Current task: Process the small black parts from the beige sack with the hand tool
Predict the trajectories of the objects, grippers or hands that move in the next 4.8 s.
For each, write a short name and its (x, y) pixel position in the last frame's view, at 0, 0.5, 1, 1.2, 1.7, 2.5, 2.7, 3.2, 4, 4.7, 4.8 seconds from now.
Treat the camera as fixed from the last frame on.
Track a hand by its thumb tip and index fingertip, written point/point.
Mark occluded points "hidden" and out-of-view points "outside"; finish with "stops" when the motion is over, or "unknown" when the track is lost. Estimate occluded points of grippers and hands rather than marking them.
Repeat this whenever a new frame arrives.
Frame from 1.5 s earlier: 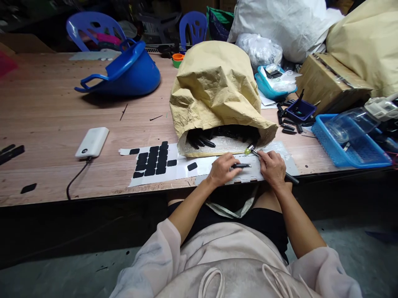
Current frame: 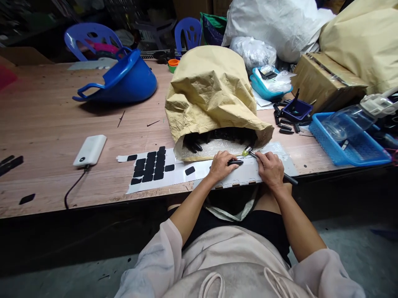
small hammer with yellow-green head: (259, 159) (255, 168) (249, 168) (259, 156) (259, 157) (259, 157) (259, 157) (260, 157) (253, 168) (259, 155) (258, 155)
small black plastic part: (234, 162) (235, 162) (233, 162) (235, 162) (253, 207) hidden hidden hidden hidden hidden hidden
small black plastic part: hidden hidden hidden hidden hidden hidden hidden (233, 163) (233, 162) (234, 163) (241, 174)
left hand: (237, 166)/(237, 161) (237, 164)/(237, 161) (237, 164)/(236, 162) (237, 164)/(237, 161) (252, 209)/(253, 204) (196, 149)/(202, 147) (204, 149)/(208, 148) (235, 165)/(235, 159) (235, 165)/(235, 162) (236, 166)/(235, 163) (243, 178)/(242, 174)
right hand: (259, 159)/(255, 153) (255, 169)/(249, 161) (250, 168)/(244, 162) (259, 158)/(255, 151) (258, 157)/(256, 152) (258, 157)/(256, 152) (258, 157)/(256, 152) (259, 157)/(256, 152) (252, 169)/(246, 159) (258, 154)/(255, 150) (257, 155)/(254, 151)

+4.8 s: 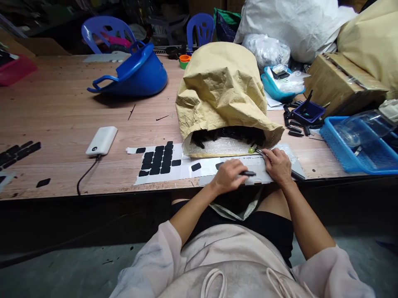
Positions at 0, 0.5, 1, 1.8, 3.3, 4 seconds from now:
left hand: (249, 177)/(248, 173) (244, 208)/(246, 204) (218, 134)/(214, 132) (239, 161)/(240, 158) (241, 163)/(240, 160) (249, 209)/(247, 208)

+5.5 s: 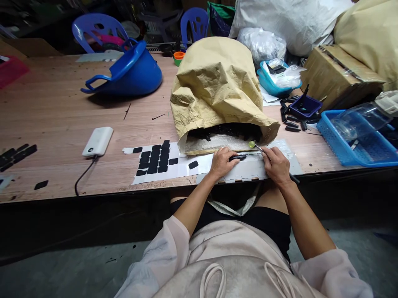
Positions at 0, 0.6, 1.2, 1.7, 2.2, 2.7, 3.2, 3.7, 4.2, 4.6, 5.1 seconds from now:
small hammer with yellow-green head: (264, 154) (258, 165) (265, 152) (263, 154) (263, 154) (263, 153) (263, 154) (263, 154) (262, 165) (253, 165) (263, 151)
small black plastic part: (237, 157) (237, 156) (237, 158) (253, 196) hidden hidden hidden hidden hidden hidden hidden
left hand: (237, 159)/(238, 156) (237, 159)/(239, 156) (237, 161)/(238, 157) (250, 197)/(253, 193) (246, 203)/(248, 202) (212, 137)/(204, 139) (233, 159)/(232, 159) (238, 160)/(239, 157) stops
right hand: (263, 153)/(259, 149) (258, 164)/(252, 156) (264, 151)/(260, 146) (262, 153)/(259, 149) (262, 154)/(259, 149) (262, 153)/(259, 149) (262, 153)/(259, 149) (262, 153)/(259, 149) (262, 166)/(256, 157) (255, 167)/(248, 159) (263, 150)/(261, 148)

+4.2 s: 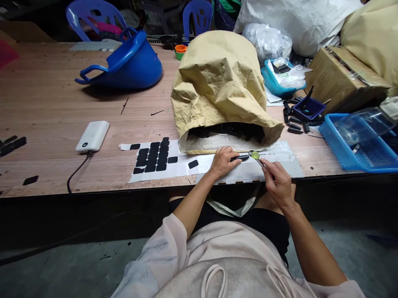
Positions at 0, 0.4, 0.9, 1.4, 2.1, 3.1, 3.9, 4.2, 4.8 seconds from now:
small hammer with yellow-green head: (264, 166) (254, 167) (265, 152) (264, 153) (264, 154) (263, 154) (269, 155) (267, 165) (261, 161)
small black plastic part: (239, 157) (238, 157) (241, 159) (242, 199) hidden hidden hidden hidden hidden
small black plastic part: hidden hidden hidden hidden hidden (237, 149) (242, 159) stops
left hand: (240, 160)/(241, 157) (240, 159)/(241, 157) (240, 161)/(240, 157) (239, 202)/(242, 199) (243, 134)/(239, 132) (233, 152)/(236, 145) (243, 162)/(243, 157) stops
right hand: (264, 168)/(258, 159) (256, 169)/(249, 160) (265, 151)/(262, 149) (263, 153)/(261, 149) (263, 153)/(261, 149) (263, 153)/(261, 150) (267, 156)/(263, 150) (265, 167)/(260, 157) (259, 162)/(254, 154)

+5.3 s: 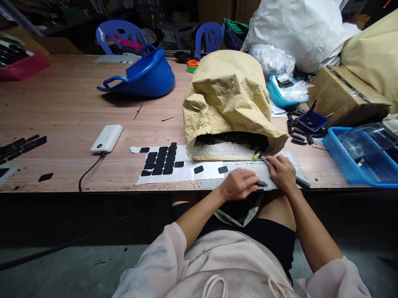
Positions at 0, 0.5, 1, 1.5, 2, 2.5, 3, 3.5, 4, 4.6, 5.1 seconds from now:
small hammer with yellow-green head: (269, 162) (269, 162) (268, 163) (269, 162) (276, 162) (264, 174) (268, 166) (266, 162) stops
small black plastic part: hidden hidden hidden (245, 158) (246, 166) (246, 166) (248, 165) (254, 178) (243, 214) hidden hidden
left hand: (259, 188)/(259, 182) (255, 220)/(255, 219) (253, 144)/(251, 147) (242, 162)/(242, 160) (244, 168)/(245, 166) (245, 169)/(247, 165) (245, 170)/(246, 166) (250, 183)/(251, 179) (247, 225)/(252, 213) (246, 138)/(246, 139) (246, 154)/(243, 151)
right hand: (268, 161)/(265, 158) (268, 161)/(266, 158) (267, 161)/(266, 158) (267, 161)/(265, 158) (273, 163)/(269, 153) (264, 173)/(259, 165) (264, 167)/(259, 160) (266, 161)/(263, 158) stops

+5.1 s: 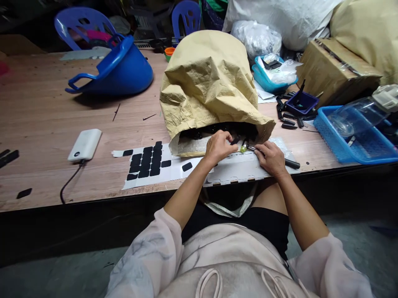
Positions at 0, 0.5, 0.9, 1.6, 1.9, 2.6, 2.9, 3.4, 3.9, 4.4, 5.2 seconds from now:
small hammer with yellow-green head: (257, 151) (258, 152) (262, 160) (255, 161) (262, 150) (259, 154) (259, 153) (258, 154) (258, 154) (262, 154) (256, 153)
small black plastic part: (236, 141) (236, 155) (236, 155) (237, 155) (238, 155) hidden hidden hidden hidden hidden hidden
left hand: (235, 145)/(232, 143) (236, 159)/(236, 155) (237, 158)/(237, 154) (237, 158)/(239, 154) (237, 158)/(237, 155) (233, 196)/(236, 190) (244, 199)/(247, 198) (235, 141)/(240, 139) (235, 156)/(238, 153) (236, 160)/(236, 156) (237, 160)/(237, 156)
right hand: (256, 150)/(253, 148) (256, 150)/(254, 148) (261, 159)/(256, 152) (253, 160)/(248, 154) (260, 150)/(257, 146) (257, 152)/(255, 149) (258, 153)/(255, 149) (257, 153)/(255, 150) (257, 153)/(255, 149) (260, 154)/(255, 148) (252, 154)/(248, 149)

